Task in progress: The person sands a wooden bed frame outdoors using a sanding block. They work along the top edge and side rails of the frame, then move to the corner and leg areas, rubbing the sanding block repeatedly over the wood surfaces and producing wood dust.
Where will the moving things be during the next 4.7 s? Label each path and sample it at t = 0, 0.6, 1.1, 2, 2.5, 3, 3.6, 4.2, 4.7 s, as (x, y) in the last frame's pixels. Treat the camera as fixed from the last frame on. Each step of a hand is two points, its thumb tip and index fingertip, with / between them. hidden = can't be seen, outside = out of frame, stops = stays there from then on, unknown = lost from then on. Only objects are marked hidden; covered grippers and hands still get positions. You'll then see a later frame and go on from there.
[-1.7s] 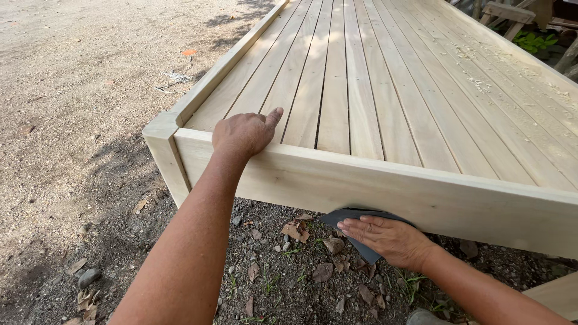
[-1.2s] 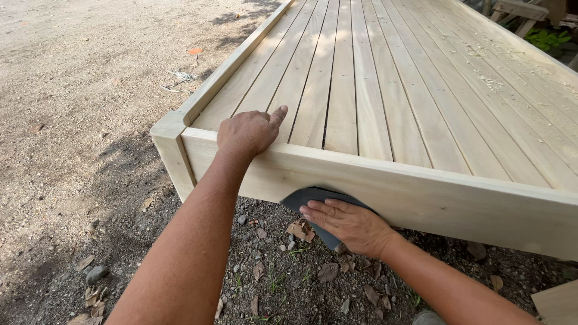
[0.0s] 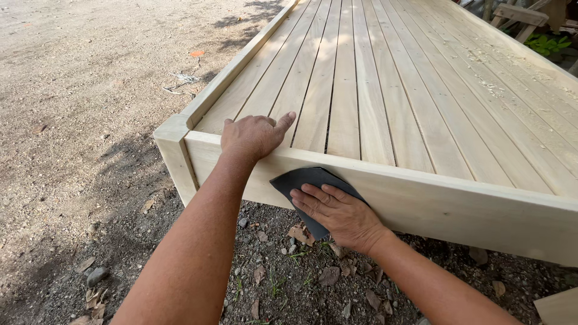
dark gray sandpaper sheet: (312, 194) (294, 194) (331, 197) (421, 217) (311, 204) (281, 210) (293, 253) (274, 209) (269, 211)
left hand: (293, 115)/(271, 138) (294, 114)/(275, 133) (295, 116)/(274, 133) (293, 116)/(271, 136) (296, 119)/(281, 125) (258, 121)/(249, 124) (264, 122)/(255, 131) (268, 127)/(258, 136) (268, 128)/(258, 138)
right hand: (326, 217)/(297, 198) (305, 229)/(280, 200) (343, 218)/(314, 200) (413, 243)/(393, 218) (329, 227)/(296, 209) (293, 225)/(263, 210) (301, 237)/(295, 234) (293, 204)/(293, 190) (283, 202)/(284, 187)

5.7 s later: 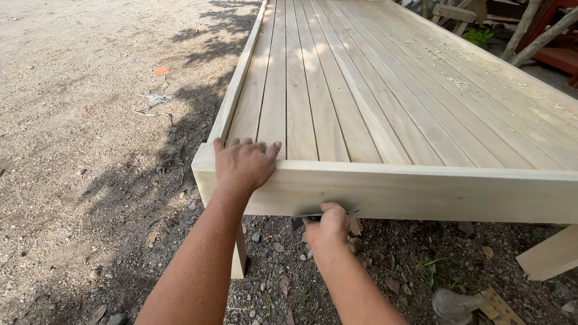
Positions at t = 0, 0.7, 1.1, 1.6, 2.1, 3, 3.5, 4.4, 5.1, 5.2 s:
dark gray sandpaper sheet: (312, 218) (388, 216) (334, 211) (312, 214) (319, 212) (410, 208) (450, 200) outside outside outside
left hand: (274, 144)/(262, 155) (276, 143)/(263, 151) (277, 144)/(264, 153) (282, 142)/(268, 152) (284, 142)/(270, 152) (342, 151)/(322, 147) (410, 158)/(386, 150) (498, 164)/(462, 152) (562, 175)/(522, 161) (561, 177)/(523, 162)
right hand: (324, 206)/(332, 196) (389, 208)/(417, 219) (343, 200)/(358, 206) (325, 196)/(326, 189) (340, 195)/(333, 193) (376, 208)/(416, 201) (417, 194)/(455, 184) outside outside outside

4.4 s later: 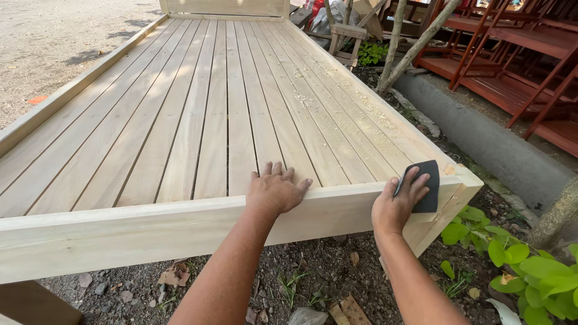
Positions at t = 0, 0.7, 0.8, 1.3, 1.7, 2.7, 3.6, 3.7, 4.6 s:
dark gray sandpaper sheet: (420, 187) (464, 179) (460, 173) (453, 168) (464, 179) (459, 176) (462, 178) (469, 182) (466, 183)
left hand: (309, 179)/(291, 169) (369, 182)/(349, 171) (370, 184)/(351, 171) (410, 188)/(401, 178) (402, 190)/(404, 178) (406, 184)/(404, 170) (445, 199)/(450, 192) (452, 203)/(454, 189) (423, 189)/(436, 186)
right hand: (391, 180)/(413, 167) (442, 191)/(437, 173) (436, 180)/(431, 165) (443, 181)/(439, 167) (460, 193)/(443, 186) (462, 190)/(444, 181) (462, 185)/(459, 178) (467, 188)/(463, 177) (457, 189)/(451, 178)

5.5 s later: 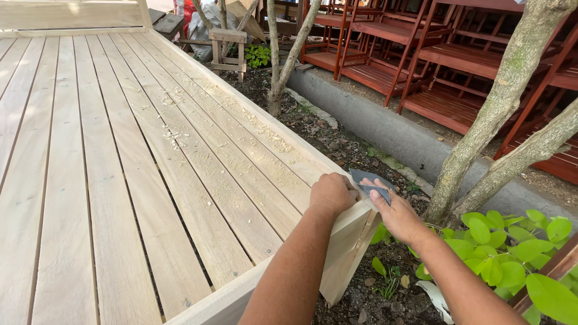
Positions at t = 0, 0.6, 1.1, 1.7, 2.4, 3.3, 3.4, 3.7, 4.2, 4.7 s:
dark gray sandpaper sheet: (371, 184) (378, 184) (381, 184) (384, 205) (383, 247) (390, 199) (392, 191) (382, 196) (378, 188) (374, 180)
left hand: (356, 193)/(352, 192) (357, 196)/(355, 193) (355, 197)/(348, 193) (357, 200)/(353, 196) (355, 196)/(351, 193) (357, 195)/(351, 193) (356, 195)/(350, 193) (350, 188)/(344, 186) (332, 198)/(327, 197) (332, 194)/(328, 192)
right hand: (371, 191)/(365, 179) (381, 185)/(372, 183) (384, 188)/(376, 183) (367, 224)/(379, 202) (390, 231)/(376, 227) (375, 212)/(385, 191) (378, 209)/(384, 191) (362, 210)/(371, 189) (356, 196)/(358, 182) (356, 187)/(357, 174)

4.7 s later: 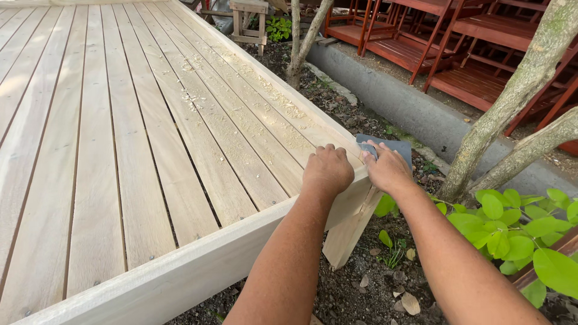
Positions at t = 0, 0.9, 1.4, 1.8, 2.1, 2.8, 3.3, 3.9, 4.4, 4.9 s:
dark gray sandpaper sheet: (386, 152) (411, 167) (423, 178) (428, 187) (387, 245) (400, 227) (402, 232) (351, 256) hidden hidden
left hand: (342, 162)/(338, 161) (378, 168)/(387, 154) (385, 168)/(389, 157) (387, 170)/(387, 159) (387, 169)/(387, 158) (399, 182)/(408, 170) (402, 206)/(422, 194) (375, 244)/(403, 238) (354, 262)/(362, 266) (352, 256)/(370, 265)
right hand: (367, 157)/(370, 145) (399, 175)/(407, 163) (412, 183)/(412, 179) (416, 194)/(414, 187) (389, 241)/(381, 235) (392, 232)/(396, 226) (399, 228)/(399, 221) (376, 238)/(368, 231) (368, 231)/(354, 224) (362, 240)/(347, 233)

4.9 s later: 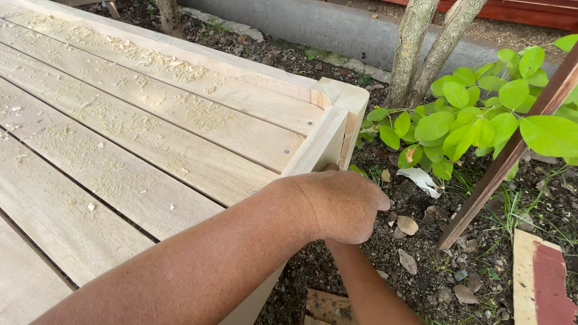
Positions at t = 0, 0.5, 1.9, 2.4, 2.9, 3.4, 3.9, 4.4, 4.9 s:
left hand: (347, 221)/(368, 219) (329, 235)/(331, 234) (325, 240)/(334, 243) (333, 236)/(351, 233) (340, 236)/(351, 234) (346, 228)/(358, 231) (351, 221)/(373, 214) (355, 192)/(391, 178) (354, 188)/(390, 173)
right hand: (338, 188)/(317, 186) (326, 193)/(305, 189) (337, 195)/(311, 193) (323, 202)/(298, 201) (331, 205)/(305, 205) (349, 189)/(318, 190) (325, 162)/(331, 172) (323, 178)/(318, 169) (337, 186)/(331, 174)

